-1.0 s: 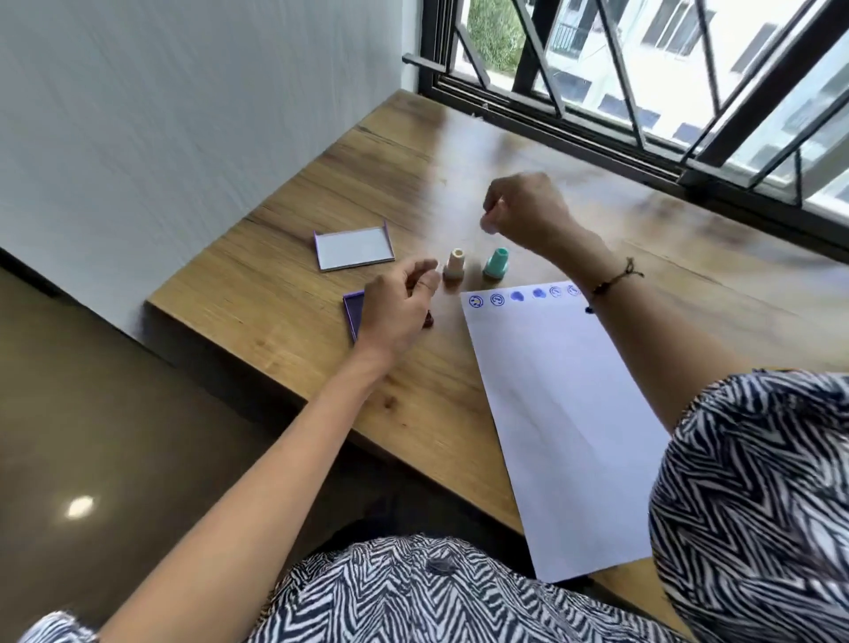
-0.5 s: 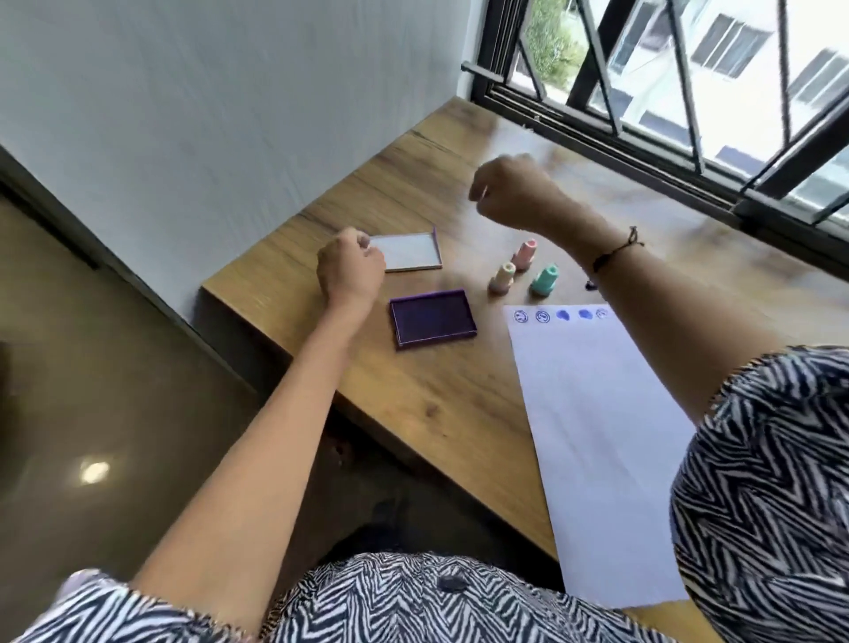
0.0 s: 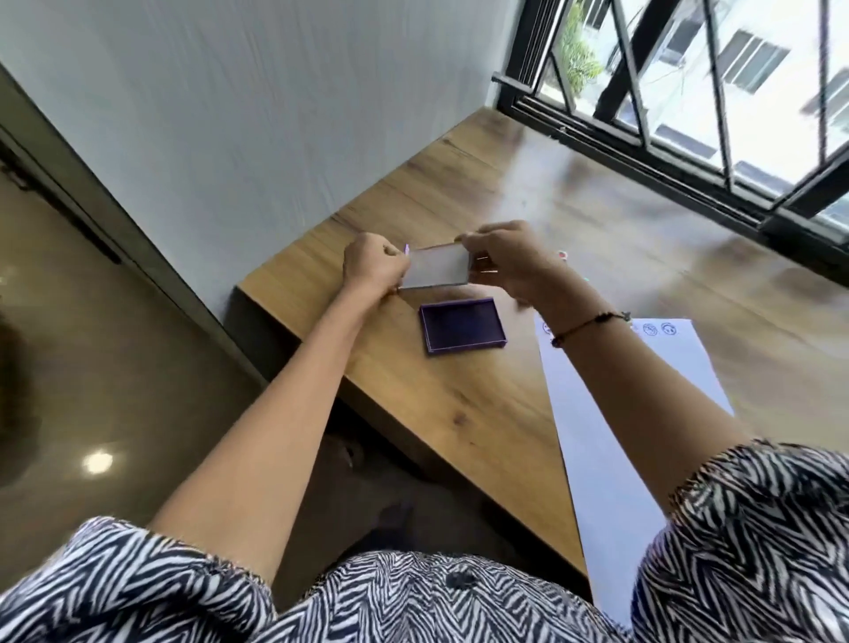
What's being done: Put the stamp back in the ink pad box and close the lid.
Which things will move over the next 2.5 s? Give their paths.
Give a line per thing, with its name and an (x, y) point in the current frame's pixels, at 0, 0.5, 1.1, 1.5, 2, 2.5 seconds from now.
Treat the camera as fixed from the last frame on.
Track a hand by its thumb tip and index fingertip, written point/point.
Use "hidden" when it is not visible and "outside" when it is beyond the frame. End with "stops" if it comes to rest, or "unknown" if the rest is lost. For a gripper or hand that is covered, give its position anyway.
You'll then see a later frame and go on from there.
ink pad lid: (435, 266) (471, 241) (476, 331) (461, 324) stops
left hand: (396, 264)/(408, 272) (447, 240)/(449, 255) (409, 296)/(465, 263) (425, 308)/(442, 300) stops
right hand: (463, 245)/(464, 247) (482, 210)/(468, 230) (439, 333)/(498, 317) (428, 328)/(492, 311) (431, 328)/(496, 312) (428, 323)/(489, 309)

